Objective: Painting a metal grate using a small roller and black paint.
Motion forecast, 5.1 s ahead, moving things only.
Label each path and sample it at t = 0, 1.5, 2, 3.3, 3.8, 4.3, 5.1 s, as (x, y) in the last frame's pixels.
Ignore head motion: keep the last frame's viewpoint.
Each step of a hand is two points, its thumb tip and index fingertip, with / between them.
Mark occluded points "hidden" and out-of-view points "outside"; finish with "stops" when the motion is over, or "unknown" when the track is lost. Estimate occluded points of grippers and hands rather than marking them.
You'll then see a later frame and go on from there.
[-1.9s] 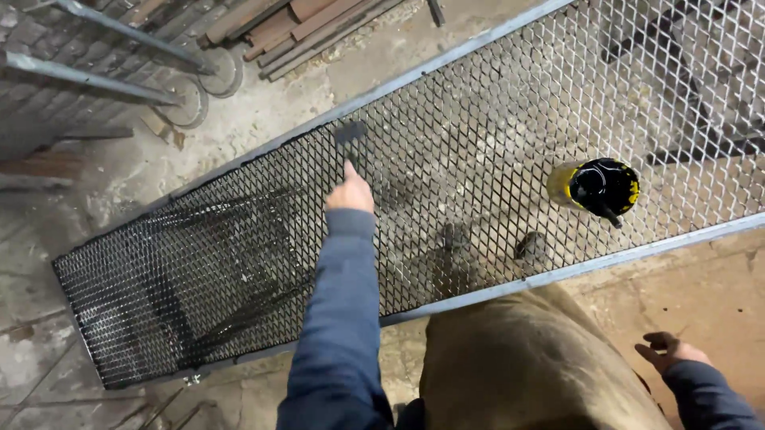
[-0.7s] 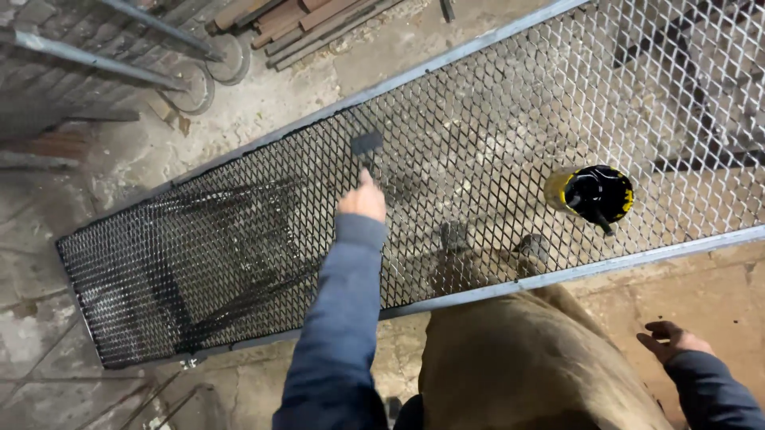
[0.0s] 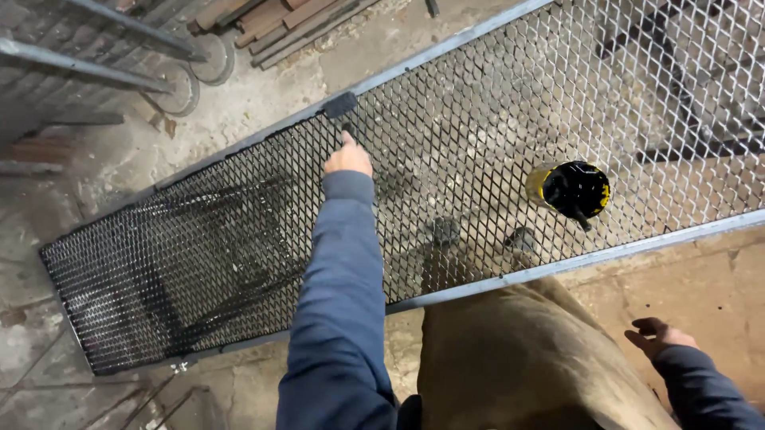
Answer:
small paint roller: (342, 113) (383, 220) (391, 249) (407, 279) (462, 264) (472, 261) (395, 301)
left hand: (356, 147)/(340, 133) (399, 260)/(381, 240) (405, 298)/(387, 273) (388, 334)/(391, 301) (406, 293)/(437, 271) (416, 285)/(446, 268) (384, 356)/(382, 324)
right hand: (626, 332)/(636, 321) (625, 323)/(636, 312) (630, 320)/(639, 307) (616, 329)/(626, 315) (599, 363)/(611, 354) (598, 367)/(611, 360) (608, 331)/(618, 318)

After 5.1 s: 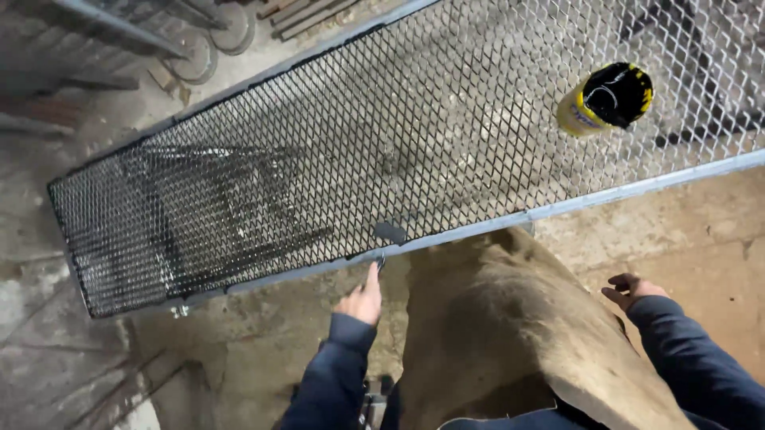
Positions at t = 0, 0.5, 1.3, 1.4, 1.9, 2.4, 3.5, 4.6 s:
small paint roller: (387, 240) (364, 235) (380, 211) (376, 172) (392, 200) (361, 148) (366, 138) (366, 111)
left hand: (373, 293)/(373, 262) (359, 284)/(353, 259) (382, 260)/(372, 236) (381, 218)/(368, 195) (407, 247)/(388, 224) (377, 191)/(358, 173) (381, 182)/(364, 165) (369, 157)/(354, 134)
right hand: (602, 293)/(612, 282) (615, 279)/(624, 267) (619, 274)/(628, 263) (616, 271)/(627, 260) (616, 279)/(625, 268) (625, 275)/(635, 262) (631, 294)/(642, 286) (644, 266)/(658, 257)

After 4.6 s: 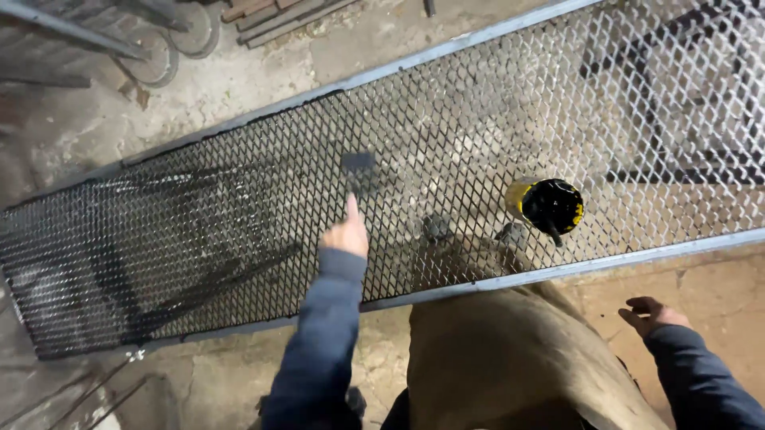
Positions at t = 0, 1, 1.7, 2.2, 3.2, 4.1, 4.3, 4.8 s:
small paint roller: (357, 168) (348, 104) (376, 91) (378, 78) (347, 87) (410, 68) (355, 83) (360, 83)
left hand: (360, 217)/(344, 192) (317, 130)/(310, 121) (333, 99)/(328, 91) (333, 84)/(330, 80) (303, 88)/(303, 87) (365, 67)/(364, 67) (316, 85)/(315, 85) (326, 92)/(321, 87)
right hand: (620, 311)/(631, 301) (606, 325)/(616, 317) (603, 337)/(614, 329) stops

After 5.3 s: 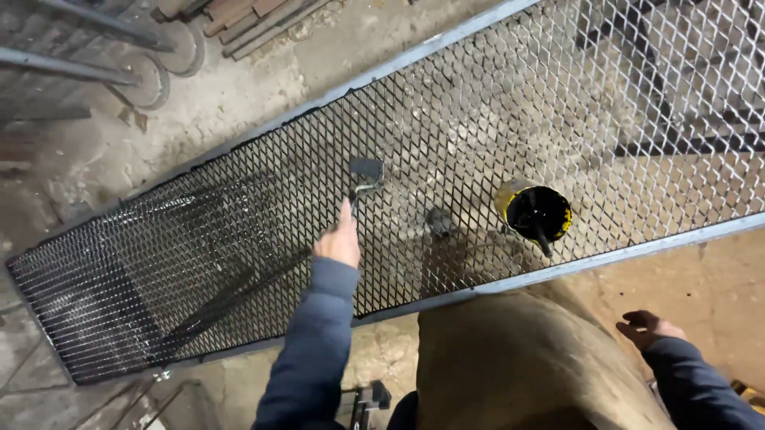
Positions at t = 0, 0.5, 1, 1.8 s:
small paint roller: (365, 176) (384, 174) (385, 182) (405, 249)
left hand: (349, 222)/(339, 197) (398, 215)/(371, 190) (401, 228)/(375, 204) (419, 296)/(395, 273)
right hand: (617, 326)/(626, 316) (622, 324)/(630, 314) (625, 317)/(633, 307) (624, 310)/(633, 298)

